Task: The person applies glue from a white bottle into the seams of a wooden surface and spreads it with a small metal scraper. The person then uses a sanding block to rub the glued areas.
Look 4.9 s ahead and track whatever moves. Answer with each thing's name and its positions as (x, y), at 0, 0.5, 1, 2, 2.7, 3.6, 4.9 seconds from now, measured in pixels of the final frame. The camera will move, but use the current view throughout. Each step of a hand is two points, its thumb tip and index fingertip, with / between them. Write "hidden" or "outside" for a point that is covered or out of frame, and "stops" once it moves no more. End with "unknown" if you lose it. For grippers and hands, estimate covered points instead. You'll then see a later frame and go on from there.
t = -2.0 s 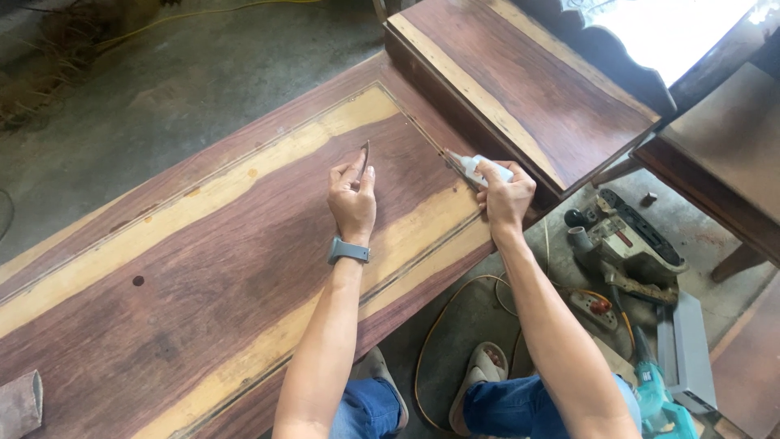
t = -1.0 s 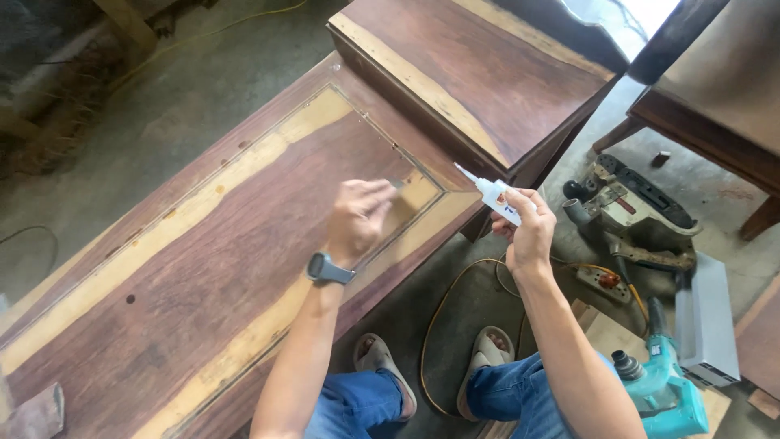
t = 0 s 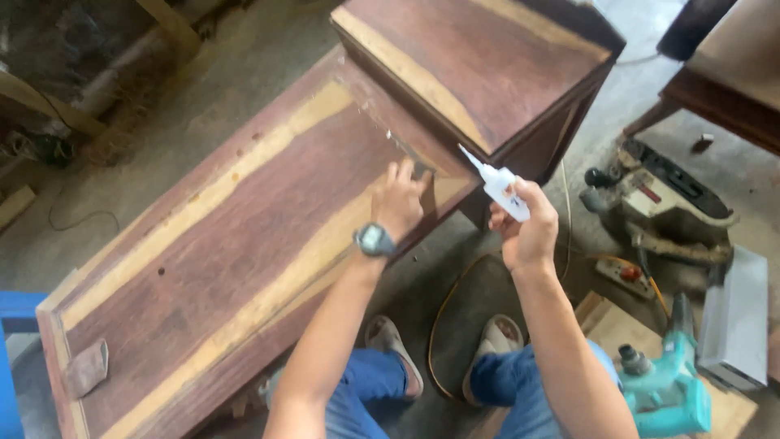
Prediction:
left hand: (413, 191)/(430, 179) (411, 203)/(435, 194) (418, 183)/(426, 178) (413, 199)/(428, 184) (422, 196)/(429, 190) (417, 194)/(429, 177) (403, 204)/(420, 183)

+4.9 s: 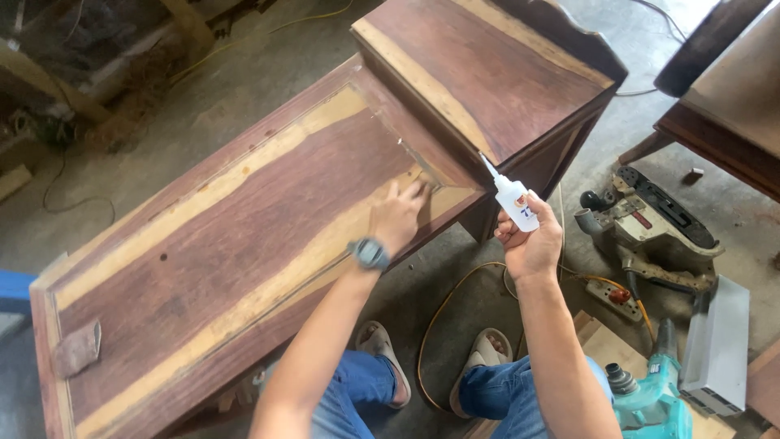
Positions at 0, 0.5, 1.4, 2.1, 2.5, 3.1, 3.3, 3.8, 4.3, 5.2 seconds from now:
white glue bottle: (517, 204) (510, 208) (506, 210) (506, 211) (506, 207) (506, 211) (507, 210) (505, 211) (498, 212) (480, 206)
small metal scraper: (423, 187) (431, 188) (426, 181) (428, 189) (439, 187) (434, 193) (436, 192) (434, 192) (361, 167) (274, 169)
left hand: (409, 212)/(426, 193) (415, 204)/(435, 190) (427, 197)/(437, 183) (414, 208)/(440, 191) (423, 210)/(446, 192) (420, 211)/(447, 195) (419, 213)/(450, 197) (412, 210)/(437, 198) (356, 201)/(374, 170) (280, 186)/(271, 165)
right hand: (535, 194)/(517, 199) (529, 200)/(513, 202) (520, 201)/(508, 203) (522, 201)/(507, 206) (521, 201)/(507, 204) (523, 202)/(510, 202) (521, 202)/(509, 202) (521, 201)/(506, 206) (513, 200)/(501, 203) (474, 199)/(481, 206)

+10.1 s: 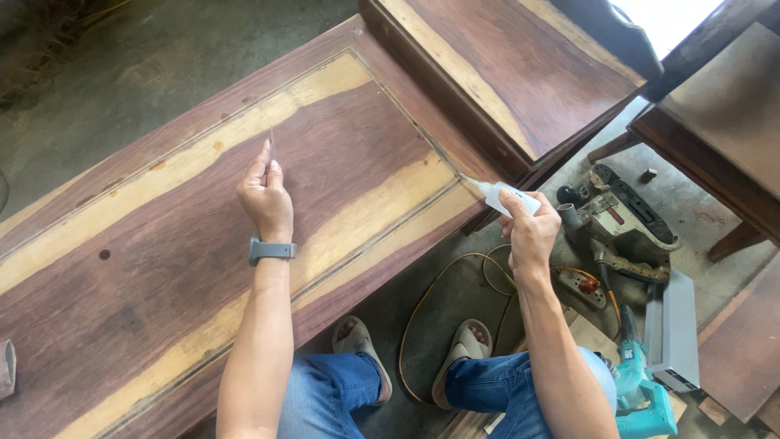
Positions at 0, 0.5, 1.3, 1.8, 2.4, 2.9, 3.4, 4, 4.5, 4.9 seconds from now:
white glue bottle: (508, 199) (523, 190) (554, 192) (560, 195) (575, 195) (573, 196) (572, 196) (561, 197) (558, 200) (548, 201)
small metal scraper: (271, 141) (374, 181) (435, 174) (439, 177) (416, 184) (429, 187) (430, 192) (442, 184) (429, 196) (434, 184)
left hand: (274, 168)/(270, 146) (367, 193)/(382, 181) (433, 206)/(443, 180) (443, 207)/(448, 186) (409, 215)/(423, 191) (420, 219)/(434, 202) (423, 219)/(435, 195) (440, 205)/(444, 185) (426, 218)/(436, 200) (437, 200)/(440, 185)
right hand: (502, 188)/(507, 195) (536, 185)/(532, 194) (570, 185)/(548, 186) (577, 190)/(567, 194) (598, 190)/(575, 183) (593, 192)/(572, 187) (595, 192)/(571, 187) (578, 193)/(563, 195) (575, 196)/(566, 201) (563, 196)/(554, 202)

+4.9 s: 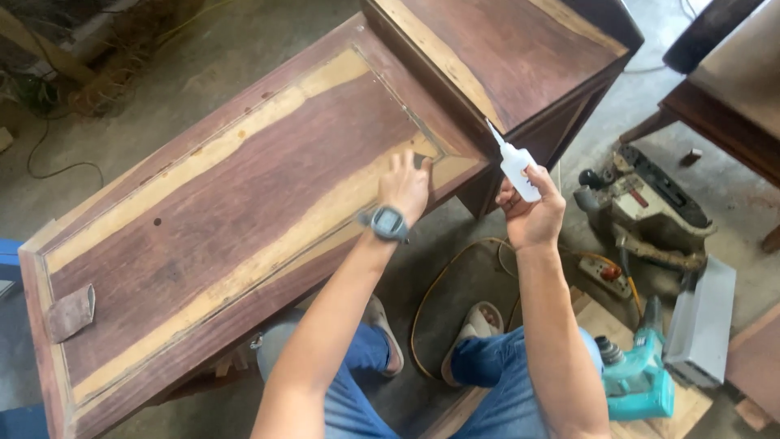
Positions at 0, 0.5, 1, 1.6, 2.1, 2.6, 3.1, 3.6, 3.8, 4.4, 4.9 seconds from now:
white glue bottle: (520, 172) (515, 175) (517, 174) (512, 178) (486, 181) (484, 181) (473, 184) stops
small metal scraper: (420, 161) (422, 174) (420, 165) (418, 178) (417, 315) (428, 341) stops
left hand: (422, 176)/(428, 163) (423, 191)/(430, 180) (426, 180)/(427, 176) (417, 197)/(425, 193) (401, 337)/(420, 317) (415, 356)/(430, 343) stops
right hand: (533, 167)/(528, 173) (528, 170)/(524, 177) (530, 170)/(527, 177) (522, 170)/(520, 174) (484, 174)/(489, 181) (483, 173)/(487, 181) (470, 176)/(476, 183) stops

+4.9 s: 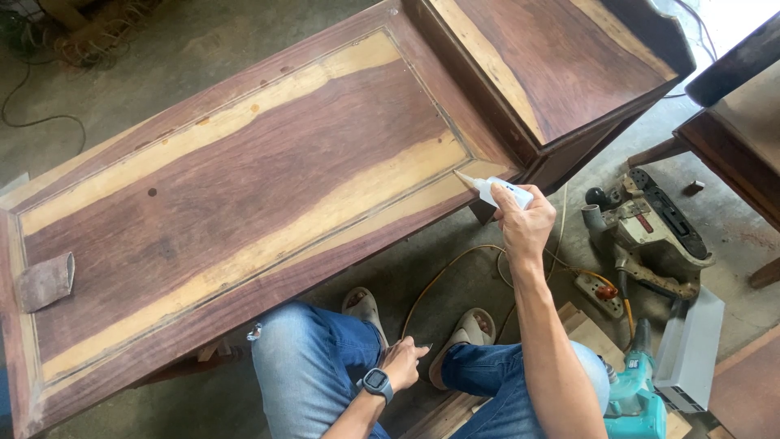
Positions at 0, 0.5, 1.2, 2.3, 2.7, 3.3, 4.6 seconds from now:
white glue bottle: (501, 193) (501, 193) (496, 195) (519, 175) (516, 176) (477, 227) (452, 238)
small metal scraper: (428, 346) (427, 347) (428, 347) (369, 308) (245, 272) (361, 167) (322, 140)
left hand: (413, 362)/(428, 349) (414, 362)/(427, 349) (414, 361)/(428, 348) (359, 334)/(368, 319) (238, 300)/(243, 281) (348, 181)/(362, 175) (315, 158)/(321, 143)
right hand: (496, 185)/(502, 193) (497, 183)/(502, 194) (491, 187)/(495, 195) (520, 175)/(526, 177) (513, 174)/(522, 171) (477, 229)/(482, 223) (452, 234)/(460, 235)

